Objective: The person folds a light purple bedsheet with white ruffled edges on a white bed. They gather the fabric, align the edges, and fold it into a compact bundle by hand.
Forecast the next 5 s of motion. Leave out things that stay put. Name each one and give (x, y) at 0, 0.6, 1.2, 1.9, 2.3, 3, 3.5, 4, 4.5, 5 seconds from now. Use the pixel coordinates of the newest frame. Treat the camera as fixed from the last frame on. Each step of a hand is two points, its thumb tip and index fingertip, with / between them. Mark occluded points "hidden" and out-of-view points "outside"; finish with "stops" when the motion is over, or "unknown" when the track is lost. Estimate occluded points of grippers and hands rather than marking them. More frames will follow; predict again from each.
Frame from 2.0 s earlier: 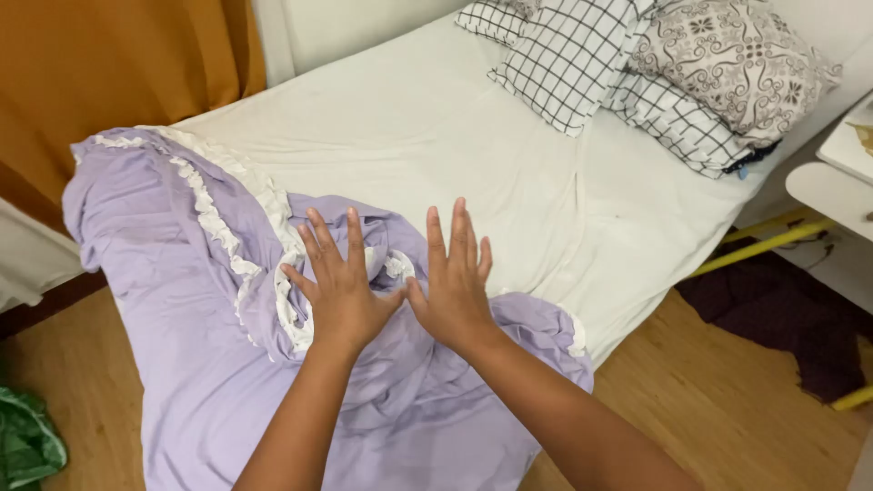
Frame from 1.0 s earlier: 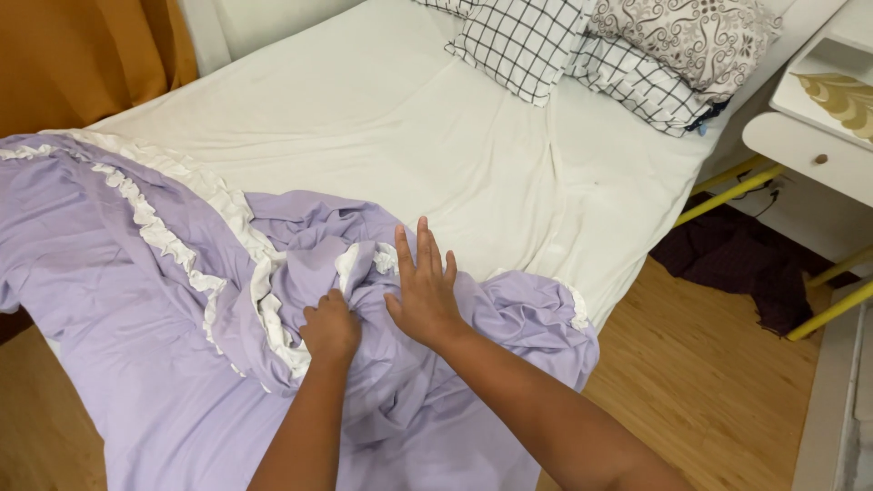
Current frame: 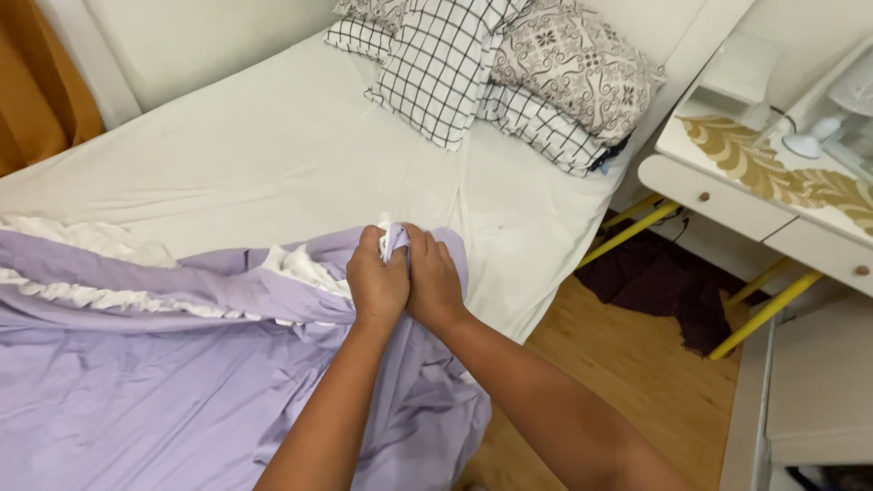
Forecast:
light purple bedsheet with white ruffles: (245, 361) (350, 276) (360, 181) (407, 106) (430, 76) (417, 92) (416, 75) (413, 85) (415, 88) (400, 104)
left hand: (399, 247)/(387, 238) (450, 256)/(397, 192) (433, 163)/(392, 133) (418, 83)/(405, 71) (440, 57)/(427, 43) (424, 58)/(411, 50) (428, 28)/(421, 21) (446, 40)/(439, 30) (447, 59)/(438, 57) (410, 28)/(399, 20)
right hand: (398, 271)/(407, 223) (475, 215)/(463, 180) (478, 115)/(464, 87) (494, 37)/(480, 8) (509, 17)/outside (480, 34)/(479, 6) (482, 19)/outside (457, 53)/(451, 17) (475, 25)/(467, 9) (455, 67)/(451, 59)

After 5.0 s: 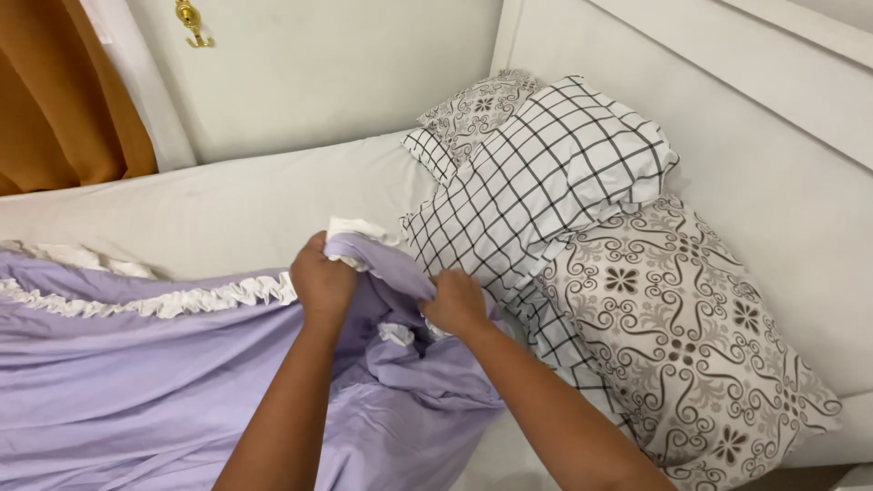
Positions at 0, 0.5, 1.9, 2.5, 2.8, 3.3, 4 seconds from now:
light purple bedsheet with white ruffles: (245, 375) (179, 383) (161, 443) (183, 460) (203, 444) (218, 430) (209, 416)
left hand: (341, 253)/(338, 233) (243, 238)/(249, 228) (327, 320)/(326, 299) (306, 267)/(265, 255) (307, 243)/(275, 260) (386, 323)/(384, 295) (326, 305)/(329, 287)
right hand: (420, 306)/(428, 286) (439, 280)/(444, 295) (378, 378)/(404, 335) (519, 223)/(520, 210) (487, 221)/(500, 198) (389, 325)/(383, 300) (426, 311)/(433, 295)

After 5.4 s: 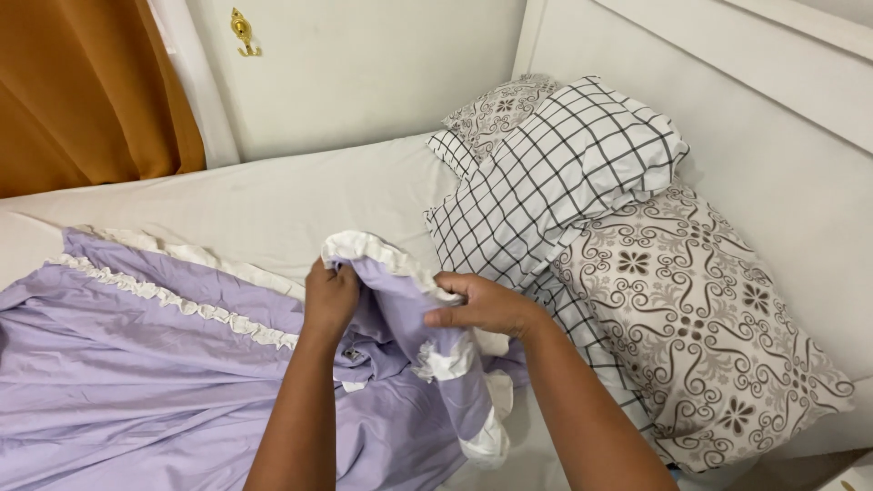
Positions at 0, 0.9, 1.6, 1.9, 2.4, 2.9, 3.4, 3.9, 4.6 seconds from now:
light purple bedsheet with white ruffles: (259, 375) (249, 376) (257, 377) (256, 376) (257, 374) (256, 378) (236, 389) (220, 394) (206, 397)
left hand: (345, 264)/(352, 258) (323, 255)/(336, 228) (408, 287)/(410, 276) (368, 258)/(366, 243) (376, 278)/(373, 276) (400, 296)/(394, 292) (395, 326)/(392, 315) (341, 318)/(341, 307) (387, 341)/(392, 317)
right hand: (428, 327)/(420, 301) (465, 258)/(458, 250) (436, 310)/(430, 270) (455, 274)/(453, 267) (456, 258)/(456, 247) (398, 329)/(393, 269) (445, 258)/(437, 243) (473, 236)/(496, 188) (397, 331)/(382, 306)

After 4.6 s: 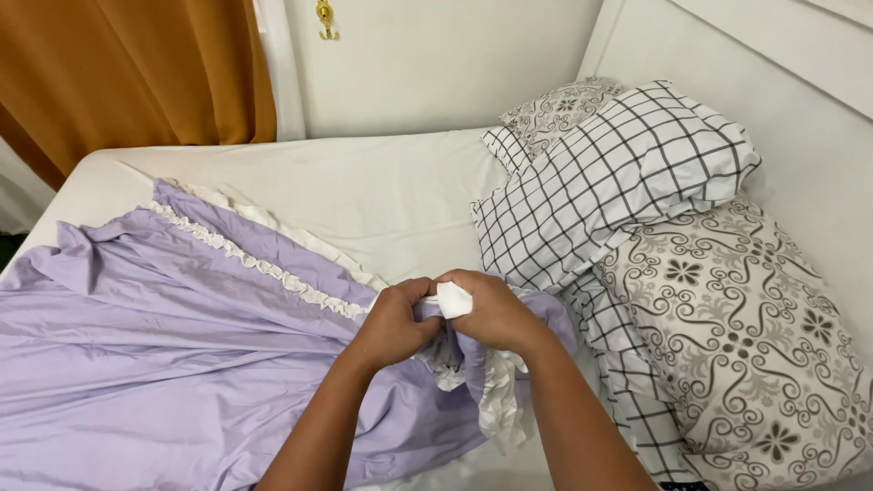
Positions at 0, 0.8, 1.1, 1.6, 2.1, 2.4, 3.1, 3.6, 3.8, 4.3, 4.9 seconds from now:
light purple bedsheet with white ruffles: (266, 348) (256, 351) (257, 350) (257, 354) (250, 351) (251, 353) (255, 361) (238, 364) (245, 369) (258, 386) (240, 391)
left hand: (434, 323)/(442, 301) (403, 309)/(406, 293) (419, 284)/(431, 278) (445, 297)/(434, 279) (381, 313)/(381, 302) (380, 290)/(382, 280) (399, 316)/(400, 313) (349, 302)/(343, 297) (366, 305)/(373, 291) (426, 329)/(419, 307) (365, 317)/(356, 301)
right hand: (446, 314)/(433, 288) (563, 245)/(574, 217) (499, 282)/(489, 227) (449, 299)/(446, 289) (540, 238)/(541, 225) (484, 276)/(488, 241) (471, 289)/(459, 276) (557, 252)/(553, 229) (499, 277)/(496, 228) (430, 338)/(414, 309) (541, 247)/(535, 231)

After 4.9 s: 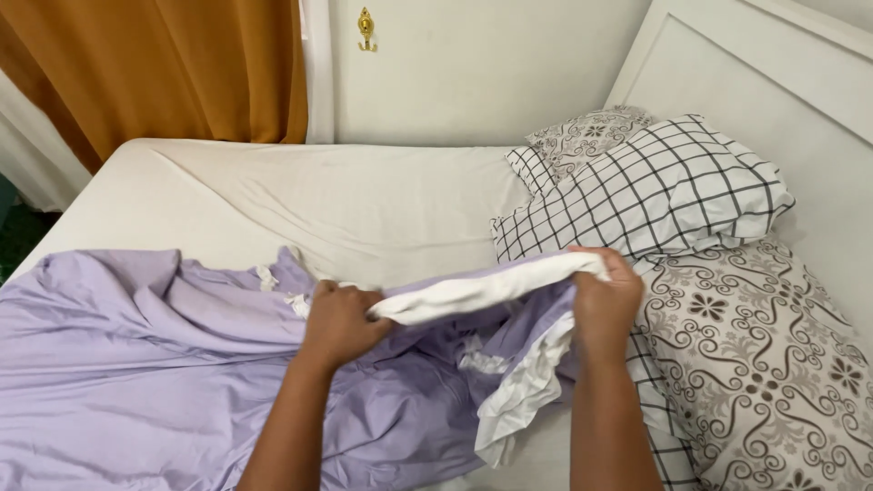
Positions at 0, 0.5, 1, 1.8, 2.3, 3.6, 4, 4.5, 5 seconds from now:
light purple bedsheet with white ruffles: (266, 382) (274, 377) (280, 387) (266, 383) (278, 390) (275, 398) (278, 405) (258, 406) (246, 401)
left hand: (389, 322)/(381, 305) (408, 318)/(414, 312) (453, 323)/(450, 313) (393, 326)/(385, 322) (422, 304)/(418, 281) (428, 290)/(436, 268) (440, 328)/(441, 309) (376, 328)/(375, 297) (370, 273)/(364, 244)
right hand: (570, 269)/(566, 252) (499, 303)/(502, 255) (473, 319)/(464, 309) (600, 272)/(602, 257) (502, 306)/(492, 260) (487, 318)/(485, 257) (494, 297)/(488, 288) (533, 285)/(529, 266) (532, 281)/(527, 265)

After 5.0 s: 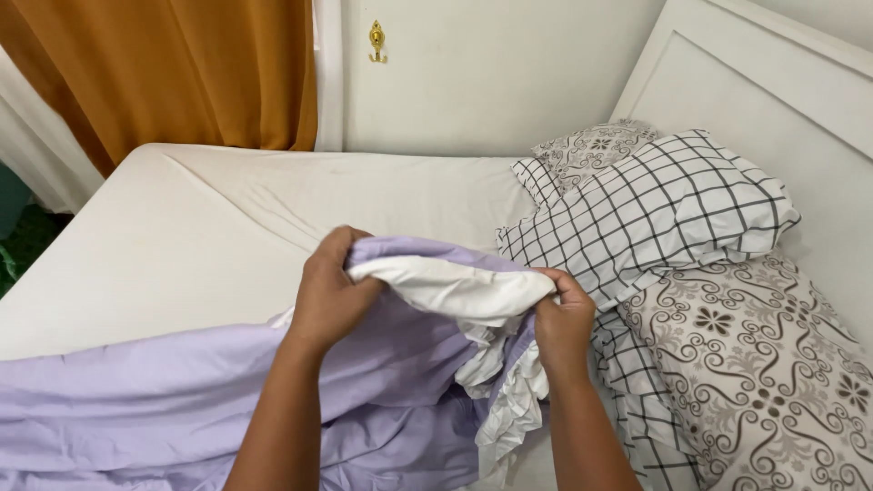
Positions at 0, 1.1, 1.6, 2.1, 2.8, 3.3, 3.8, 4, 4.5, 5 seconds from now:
light purple bedsheet with white ruffles: (252, 402) (276, 386) (292, 406) (292, 406) (294, 411) (295, 414) (308, 412) (312, 413) (312, 415) (305, 412)
left hand: (377, 277)/(371, 249) (401, 228)/(409, 232) (441, 290)/(443, 305) (422, 283)/(434, 276) (429, 269)/(426, 316) (436, 268)/(449, 269) (483, 309)/(468, 259) (499, 328)/(501, 281) (503, 376)/(469, 268) (431, 295)/(440, 282)
right hand: (535, 288)/(530, 272) (505, 294)/(511, 249) (486, 305)/(492, 277) (499, 302)/(507, 290) (516, 288)/(501, 289) (540, 282)/(501, 282) (527, 289)/(494, 288) (524, 286)/(488, 284) (505, 300)/(486, 296) (475, 320)/(475, 283)

